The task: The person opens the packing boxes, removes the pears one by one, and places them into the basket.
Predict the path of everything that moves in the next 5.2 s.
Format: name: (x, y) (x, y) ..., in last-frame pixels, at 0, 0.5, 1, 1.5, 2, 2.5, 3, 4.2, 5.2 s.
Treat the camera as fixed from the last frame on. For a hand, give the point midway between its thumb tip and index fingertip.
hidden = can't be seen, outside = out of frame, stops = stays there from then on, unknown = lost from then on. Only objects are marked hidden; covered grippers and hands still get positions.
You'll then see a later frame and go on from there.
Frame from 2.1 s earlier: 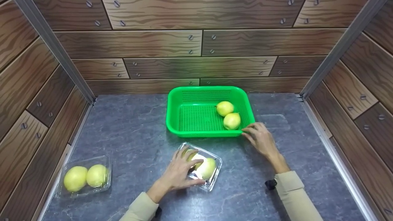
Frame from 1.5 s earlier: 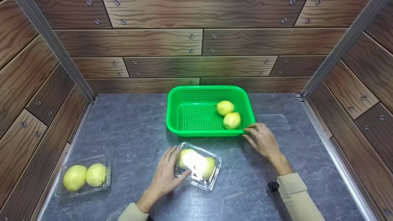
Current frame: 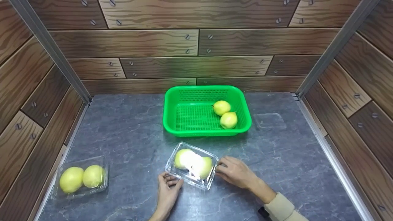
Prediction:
right hand: (221, 173) (220, 175) (218, 178) (217, 179) (216, 178) (214, 180) stops

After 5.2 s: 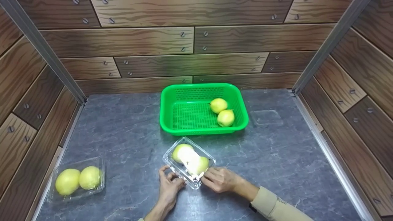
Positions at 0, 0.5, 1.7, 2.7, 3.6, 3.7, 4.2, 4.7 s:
yellow pear: (198, 166) (198, 166) (197, 169) (196, 175) stops
left hand: (184, 174) (184, 174) (186, 175) (177, 173) (173, 160) (173, 159) (176, 159) (177, 161)
right hand: (210, 178) (209, 178) (213, 166) (222, 163) (225, 162) (225, 162) (225, 160) (225, 158)

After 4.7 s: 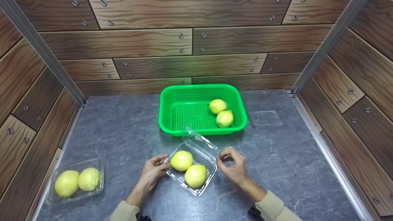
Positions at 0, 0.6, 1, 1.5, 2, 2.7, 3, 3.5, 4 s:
clear plastic clamshell box: (192, 164) (193, 164) (195, 166) (197, 167) (197, 166) (197, 166) (196, 166) (196, 168) (196, 172)
yellow pear: (196, 176) (200, 176) (203, 177) (206, 177) (206, 177) (206, 177) (206, 177) (206, 178) (208, 183)
yellow pear: (182, 161) (182, 164) (184, 168) (185, 171) (186, 171) (186, 171) (186, 171) (186, 175) (187, 182)
left hand: (176, 162) (179, 170) (181, 176) (182, 178) (181, 168) (183, 165) (183, 165) (182, 170) (183, 177)
right hand: (224, 159) (224, 155) (225, 153) (225, 150) (225, 149) (225, 149) (225, 148) (222, 147) (221, 147)

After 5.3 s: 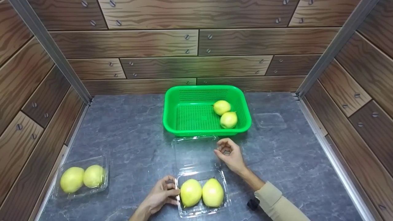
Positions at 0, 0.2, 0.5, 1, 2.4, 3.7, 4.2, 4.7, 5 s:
right hand: (221, 149) (221, 150) (221, 152) (220, 153) (220, 157) (220, 179) (217, 197) (217, 204) (216, 204)

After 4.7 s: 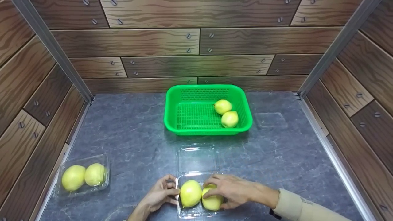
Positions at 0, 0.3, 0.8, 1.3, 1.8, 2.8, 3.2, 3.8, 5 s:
yellow pear: (212, 197) (212, 197) (212, 197) (212, 187) (215, 159) (216, 119) (215, 114) (211, 120) (213, 120)
right hand: (217, 203) (216, 203) (215, 203) (215, 192) (218, 167) (218, 126) (217, 120) (214, 124) (215, 128)

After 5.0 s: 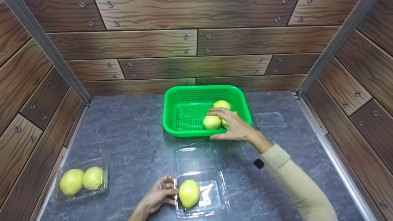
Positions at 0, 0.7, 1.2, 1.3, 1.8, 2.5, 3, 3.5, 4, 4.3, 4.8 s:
yellow pear: (189, 193) (189, 193) (189, 193) (189, 193) (189, 193) (189, 195) (191, 196) (196, 189) (203, 169) (208, 152) (211, 129)
right hand: (214, 129) (209, 166) (203, 189) (202, 191) (199, 198) (194, 200) (195, 200) (200, 193) (207, 174) (211, 159) (214, 135)

